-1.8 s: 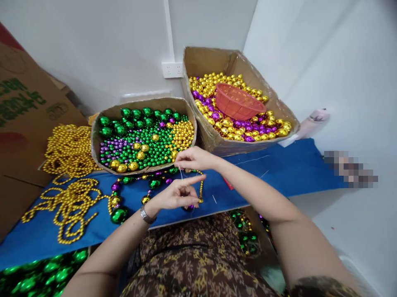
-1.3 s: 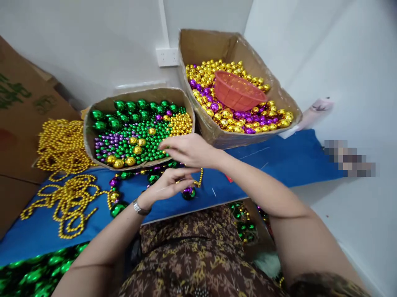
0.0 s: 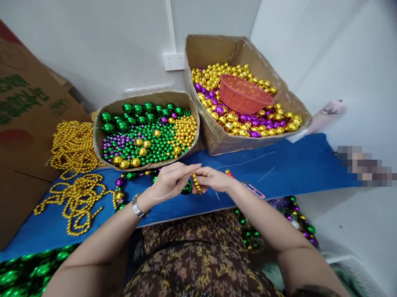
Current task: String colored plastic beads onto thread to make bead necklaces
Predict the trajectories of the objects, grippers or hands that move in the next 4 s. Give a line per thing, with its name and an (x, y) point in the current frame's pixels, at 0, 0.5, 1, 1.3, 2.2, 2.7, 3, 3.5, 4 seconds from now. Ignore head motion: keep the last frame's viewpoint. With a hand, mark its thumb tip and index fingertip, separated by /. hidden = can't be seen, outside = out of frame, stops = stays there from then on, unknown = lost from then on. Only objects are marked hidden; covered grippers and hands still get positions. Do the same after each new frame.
green, purple and gold bead necklace: (152, 177) (149, 179) (148, 176) (152, 181) (150, 181) (148, 180) (148, 179) (151, 181) (161, 185)
left hand: (190, 175)/(203, 164) (184, 175)/(187, 173) (174, 170)/(175, 177) (182, 174)/(180, 182) (184, 183)/(182, 190) (176, 182)/(176, 188) (174, 181)/(174, 187) (185, 166)/(186, 171) (181, 129)/(176, 139)
right hand: (192, 177)/(186, 181) (196, 174)/(198, 179) (195, 180)/(197, 184) (203, 177)/(202, 183) (194, 164)/(196, 170) (196, 166)/(199, 171) (201, 166)/(206, 170) (197, 175)/(198, 177) (195, 144)/(207, 152)

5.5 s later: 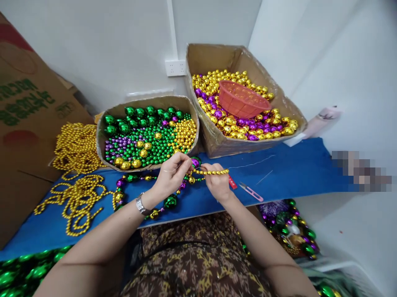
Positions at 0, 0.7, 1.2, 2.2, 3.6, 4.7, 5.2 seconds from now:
left hand: (191, 160)/(191, 165) (193, 162)/(189, 169) (186, 163)/(185, 169) (181, 175)/(183, 175) (186, 179)/(187, 178) (164, 166)/(170, 173) (188, 174)/(191, 179)
right hand: (202, 169)/(199, 167) (194, 163)/(190, 159) (192, 196)/(185, 194) (195, 168)/(196, 170) (186, 170)/(186, 175) (202, 174)/(201, 183) (185, 167)/(186, 168)

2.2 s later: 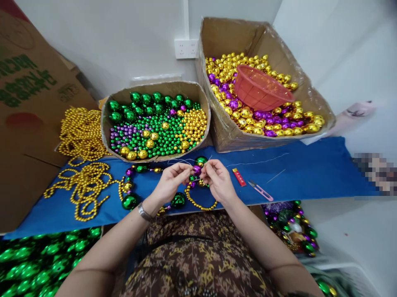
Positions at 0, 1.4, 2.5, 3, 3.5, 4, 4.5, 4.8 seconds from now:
left hand: (190, 170)/(192, 171) (196, 176)/(197, 174) (172, 159)/(179, 168) (199, 171)/(201, 175) (195, 165)/(197, 171) (197, 167)/(199, 171) (192, 166)/(194, 169) (186, 166)/(182, 175)
right hand: (206, 164)/(207, 166) (197, 166)/(196, 171) (213, 171)/(211, 180) (196, 162)/(196, 163) (201, 169)/(198, 169) (196, 175)/(193, 172) (204, 174)/(206, 180) (231, 161)/(226, 171)

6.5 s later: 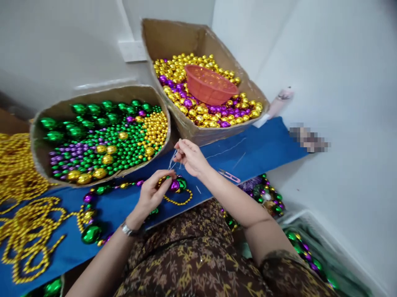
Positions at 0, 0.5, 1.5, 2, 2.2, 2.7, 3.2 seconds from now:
green, purple and gold bead necklace: (136, 200) (135, 202) (153, 210) (151, 206) (152, 211) (154, 214) (154, 215)
pink thread snips: (230, 177) (229, 175) (179, 174) (207, 183) stops
red lighter: (205, 170) (205, 170) (205, 170) (210, 167) (207, 168) (175, 179) (173, 180)
left hand: (172, 181)/(172, 170) (169, 181)/(166, 169) (165, 189)/(165, 170) (160, 183)/(156, 161) (165, 187)/(164, 162) (166, 193)/(169, 164) (167, 192)/(169, 163)
right hand: (178, 138)/(176, 148) (230, 174)/(229, 171) (185, 175)/(180, 174) (208, 171)/(210, 165) (207, 170)/(206, 166) (172, 177)/(178, 182) (170, 176)/(175, 183)

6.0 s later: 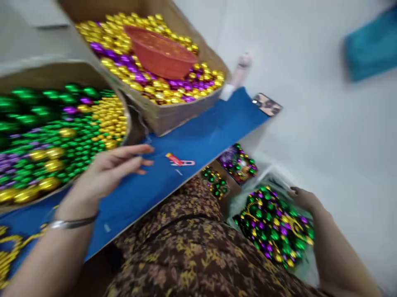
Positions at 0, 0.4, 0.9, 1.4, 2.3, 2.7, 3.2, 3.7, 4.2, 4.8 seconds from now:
long white thread: (144, 124) (143, 143) (143, 143) (137, 152) (134, 139) (148, 149) (173, 150) (172, 151) (166, 154) (159, 156)
left hand: (138, 166)/(146, 153) (139, 196)/(148, 185) (129, 211)/(139, 196) (149, 124)/(153, 127) outside/(21, 187) (79, 182)/(91, 183) (122, 172)/(126, 174) (112, 181)/(116, 182) (104, 188)/(108, 189) (92, 199)/(97, 199)
right hand: (281, 177)/(284, 185) (181, 159)/(173, 157) (139, 148)/(137, 149) (134, 179)/(132, 179) (173, 122)/(176, 130) (178, 132)/(179, 131) (163, 175)/(165, 171) (192, 170)/(192, 169) (125, 195)/(123, 194) (113, 203)/(115, 201)

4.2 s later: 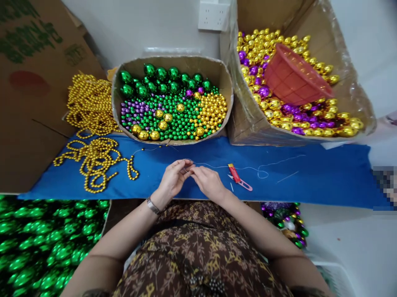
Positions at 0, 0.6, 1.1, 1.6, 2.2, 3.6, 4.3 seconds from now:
long white thread: (248, 168) (241, 166) (239, 165) (233, 166) (237, 166) (261, 165) (257, 165)
left hand: (187, 160)/(187, 162) (176, 162)/(176, 164) (171, 163)/(171, 166) (164, 152)/(165, 149) (163, 154)/(166, 151) (203, 165)/(203, 162) (198, 162)/(194, 165)
right hand: (192, 175)/(190, 173) (180, 173)/(181, 172) (181, 162)/(181, 163) unknown

